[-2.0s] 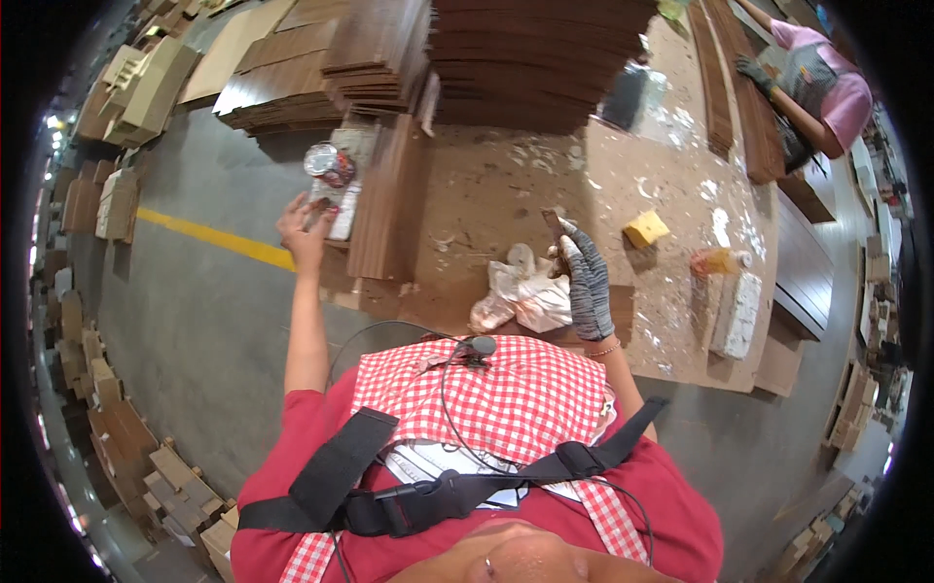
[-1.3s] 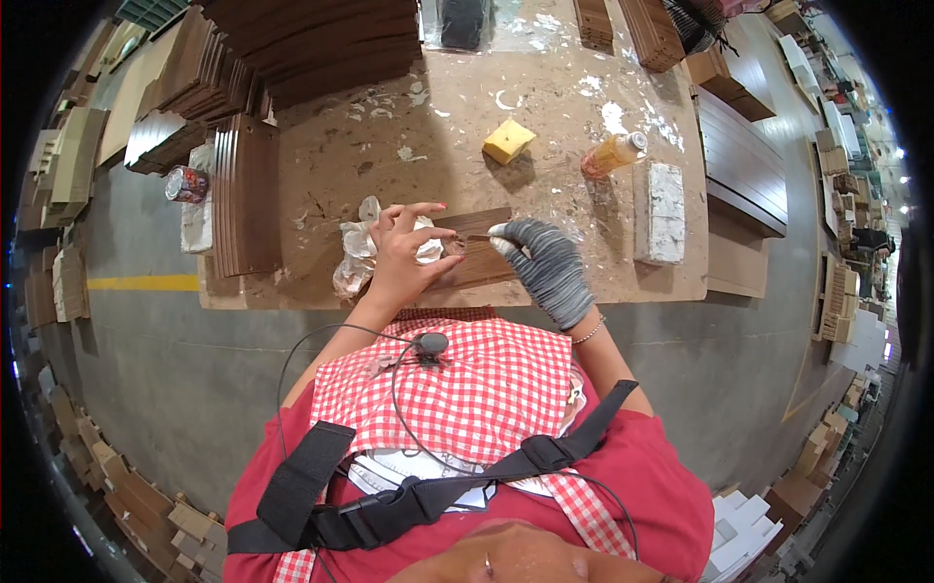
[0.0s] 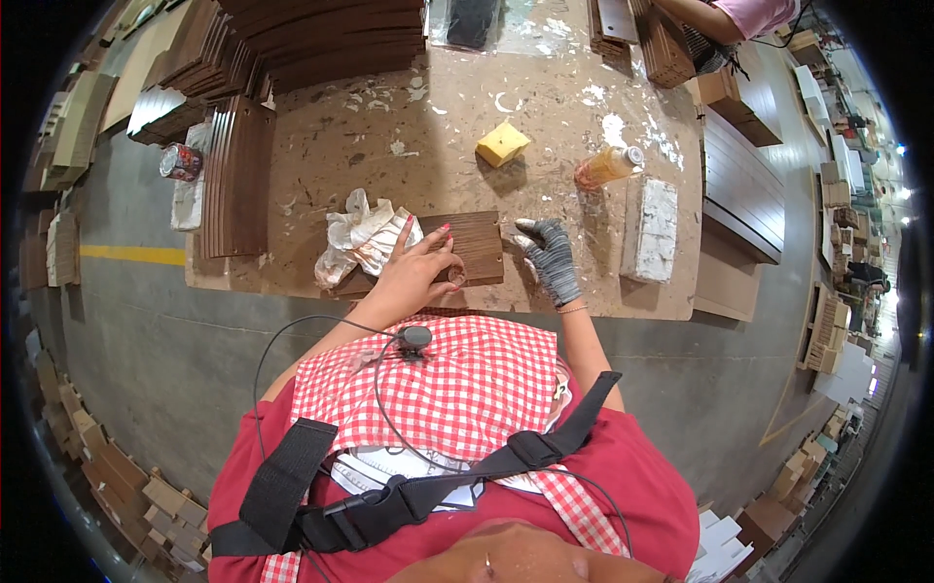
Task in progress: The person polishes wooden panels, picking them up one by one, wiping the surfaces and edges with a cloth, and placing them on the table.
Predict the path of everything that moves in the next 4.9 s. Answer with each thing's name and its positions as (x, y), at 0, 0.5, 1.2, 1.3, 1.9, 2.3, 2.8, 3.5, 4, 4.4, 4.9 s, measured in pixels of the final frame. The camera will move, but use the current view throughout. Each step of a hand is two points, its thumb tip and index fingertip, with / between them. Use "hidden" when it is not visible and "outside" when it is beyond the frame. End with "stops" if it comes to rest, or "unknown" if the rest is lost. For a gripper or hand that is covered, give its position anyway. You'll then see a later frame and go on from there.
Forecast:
stained white cloth: (365, 240) (365, 240) (365, 240) (365, 240) (365, 240) (365, 240) (365, 240) (365, 240) (365, 240) (365, 240) (347, 219)
small metal scraper blade: (509, 230) (509, 227) (511, 230) (510, 230) (517, 226) (535, 192) (415, 151) (220, 129) (142, 167) stops
small red tin can: (181, 163) (181, 163) (181, 163) (181, 163) (181, 163) (181, 163) (181, 163) (148, 183) stops
small cap of brown filler: (454, 273) (454, 275) (455, 277) (456, 277) (456, 275) (280, 195) (189, 194) hidden hidden hidden hidden
left hand: (455, 291)/(457, 268) (453, 291)/(457, 270) (453, 292)/(458, 270) (454, 289)/(459, 268) (456, 291)/(461, 269) (280, 205)/(267, 187) (195, 198)/(171, 189) (170, 195)/(148, 187) (175, 208)/(141, 187) (153, 236)/(142, 219) (230, 212)/(222, 190)
right hand: (519, 241)/(520, 226) (517, 239)/(521, 226) (519, 240)/(522, 226) (519, 241)/(522, 227) (525, 239)/(528, 226) (537, 207)/(541, 192) (425, 166)/(425, 147) (236, 134)/(230, 123) (147, 182)/(142, 170) (206, 194)/(201, 161) (352, 241)/(346, 215)

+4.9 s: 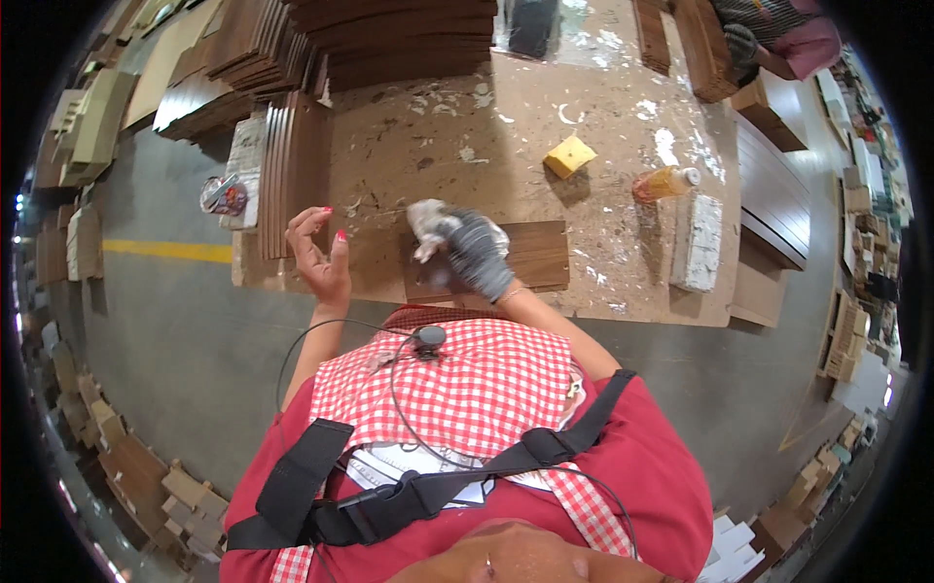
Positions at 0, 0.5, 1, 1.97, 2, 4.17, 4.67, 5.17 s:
brown wooden panel: (511, 259) (465, 259) (489, 257) (477, 251) (475, 252) (450, 259) (479, 249) (468, 242)
stained white cloth: (435, 226) (454, 253) (570, 219) (575, 199) (573, 198) (425, 198) (524, 180) (683, 146)
left hand: (337, 237)/(326, 219) (434, 301)/(410, 231) (427, 303)/(421, 228) (432, 288)/(385, 221) (419, 275)/(369, 221) (419, 244)/(408, 238) (442, 260)/(411, 258) (409, 240)/(390, 239)
right hand: (441, 245)/(434, 224) (466, 257)/(458, 241) (578, 235)/(574, 222) (579, 206)/(574, 203) (576, 207)/(573, 204) (450, 222)/(463, 191) (536, 188)/(538, 176) (682, 167)/(698, 154)

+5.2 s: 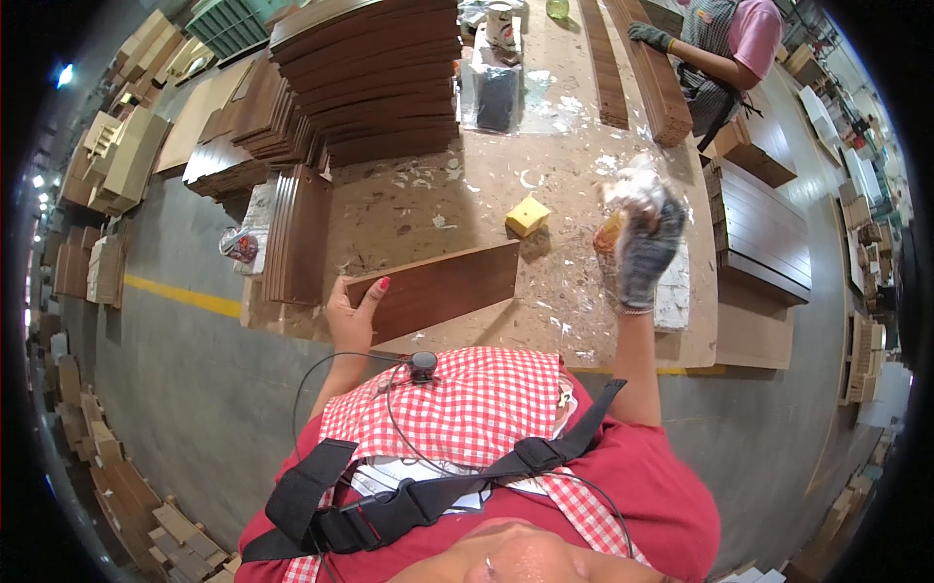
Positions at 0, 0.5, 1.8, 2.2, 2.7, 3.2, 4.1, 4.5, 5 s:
brown wooden panel: (438, 290) (434, 281) (433, 273) (422, 281) (431, 276) (424, 272) (419, 277) (438, 211) (403, 248)
stained white cloth: (636, 189) (625, 193) (651, 200) (625, 201) (532, 173) (412, 228) (512, 224) (393, 258) (498, 245)
left hand: (386, 285)/(372, 285) (371, 266)/(362, 270) (353, 266)/(351, 263) (375, 274)/(362, 275) (381, 272)/(364, 217) (384, 292)/(324, 199) (360, 266)/(354, 262) (332, 240)/(351, 241) (312, 285)/(326, 278)
right hand: (634, 206)/(648, 191) (623, 212)/(632, 192) (657, 215)/(665, 205) (628, 217)/(635, 200) (544, 204)/(553, 170) (416, 261)/(416, 229) (514, 230)/(511, 227) (382, 299)/(368, 268) (526, 219)/(504, 214)

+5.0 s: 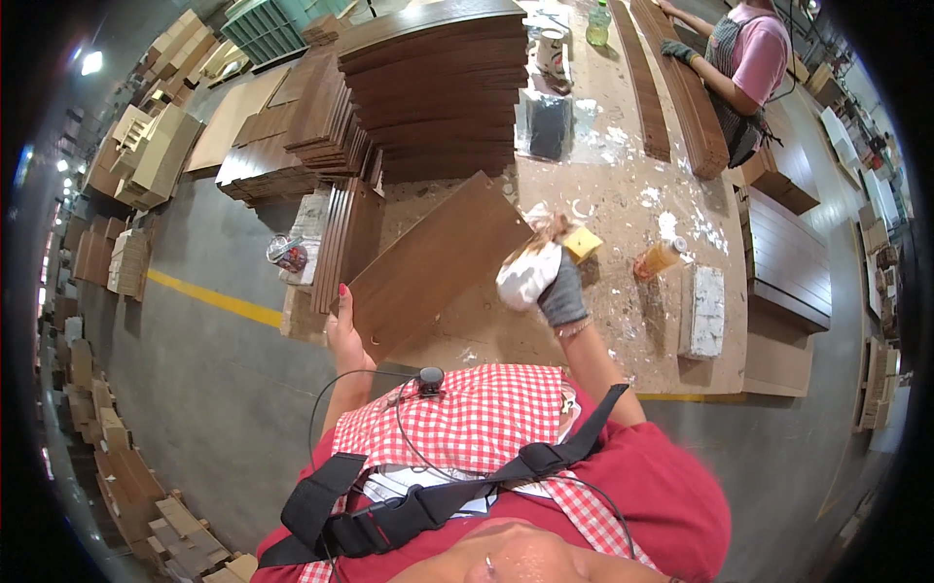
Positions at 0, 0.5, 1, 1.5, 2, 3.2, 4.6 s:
brown wooden panel: (435, 262) (444, 272) (456, 287) (436, 281) (248, 111) hidden hidden
stained white cloth: (530, 267) (530, 283) (540, 202) (542, 209) (563, 252) (600, 285) (728, 238)
left hand: (341, 290)/(355, 285) (374, 310)/(366, 299) (384, 345)/(386, 334) (344, 322)/(345, 311) (216, 175)/(209, 162) (354, 300)/(349, 281) (361, 286)/(354, 286)
right hand: (559, 241)/(537, 236) (517, 272)/(511, 273) (577, 228)/(557, 221) (565, 230)/(550, 217) (582, 257)/(573, 243) (635, 275)/(611, 259) (738, 258)/(751, 240)

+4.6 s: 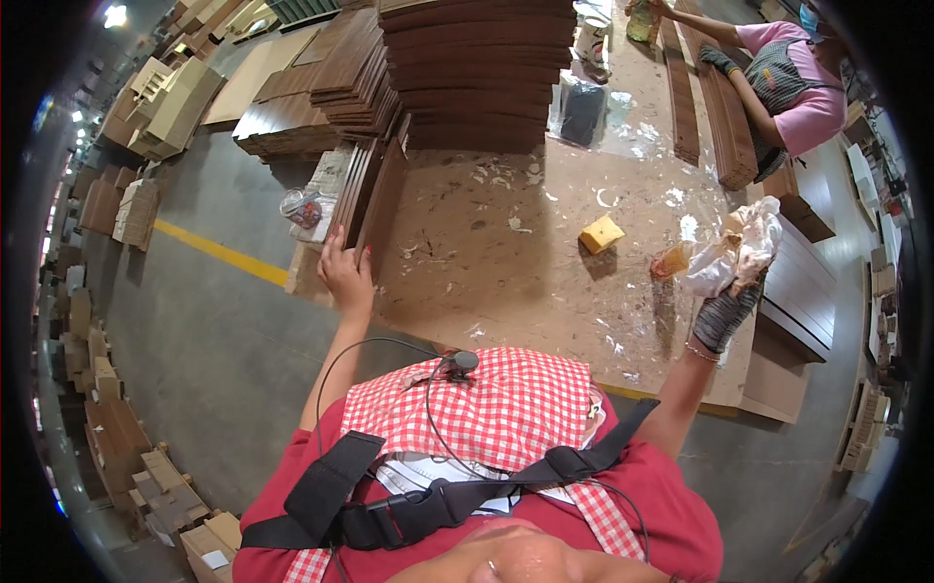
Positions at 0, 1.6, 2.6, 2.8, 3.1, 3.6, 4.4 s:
brown wooden panel: (384, 207) (486, 236) (445, 247) (442, 250) (461, 267) (482, 269) (511, 262)
stained white cloth: (736, 248) (412, 229) (535, 221) (529, 229) (543, 251) (577, 264) (625, 269)
left hand: (364, 252)/(357, 252) (363, 191)/(392, 197) (367, 207)/(394, 202) (364, 193)/(399, 193) (374, 219)/(393, 221) (390, 256)/(406, 258) (415, 262)/(431, 267)
right hand: (743, 269)/(758, 253) (416, 236)/(408, 220) (552, 223)/(545, 209) (534, 220)/(533, 209) (533, 243)/(538, 237) (563, 248)/(558, 254) (626, 285)/(611, 270)

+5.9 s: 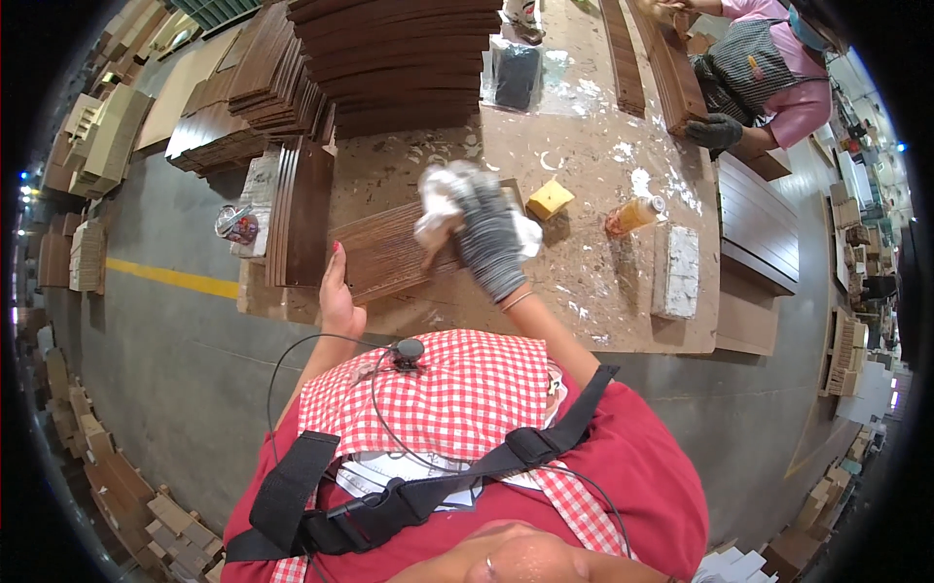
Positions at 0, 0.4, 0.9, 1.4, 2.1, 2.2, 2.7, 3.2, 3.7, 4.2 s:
brown wooden panel: (409, 245) (431, 237) (403, 221) (345, 252) (467, 284) (460, 286) (460, 295) stops
stained white cloth: (450, 204) (546, 193) (509, 206) (476, 250) (544, 266) stops
small metal scraper blade: (233, 219) (233, 219) (233, 219) (233, 219) (233, 219) (233, 219) (246, 217) (317, 159) (470, 240) (462, 265)
small red tin can: (236, 224) (236, 224) (236, 224) (236, 224) (236, 224) (236, 224) (236, 224) (249, 196) (256, 192) (256, 192)
small cap of brown filler: hidden hidden hidden hidden hidden hidden hidden hidden (258, 239) (449, 274)
left hand: (337, 247)/(355, 236) (323, 233)/(342, 224) (322, 265)/(341, 240) (316, 249)/(315, 239) (465, 259)/(462, 250) (464, 259)/(460, 248) (273, 238)/(224, 237) (277, 203)/(234, 202) (272, 235)/(254, 228) (454, 284)/(446, 262)
right hand: (459, 219)/(457, 184) (555, 196)/(541, 191) (500, 211)/(497, 198) (498, 253)/(498, 233) (574, 261)/(575, 227) (570, 257)/(570, 224) (297, 217)/(268, 205) (341, 183)/(329, 168) (486, 252)/(478, 241) (491, 276)/(483, 261)

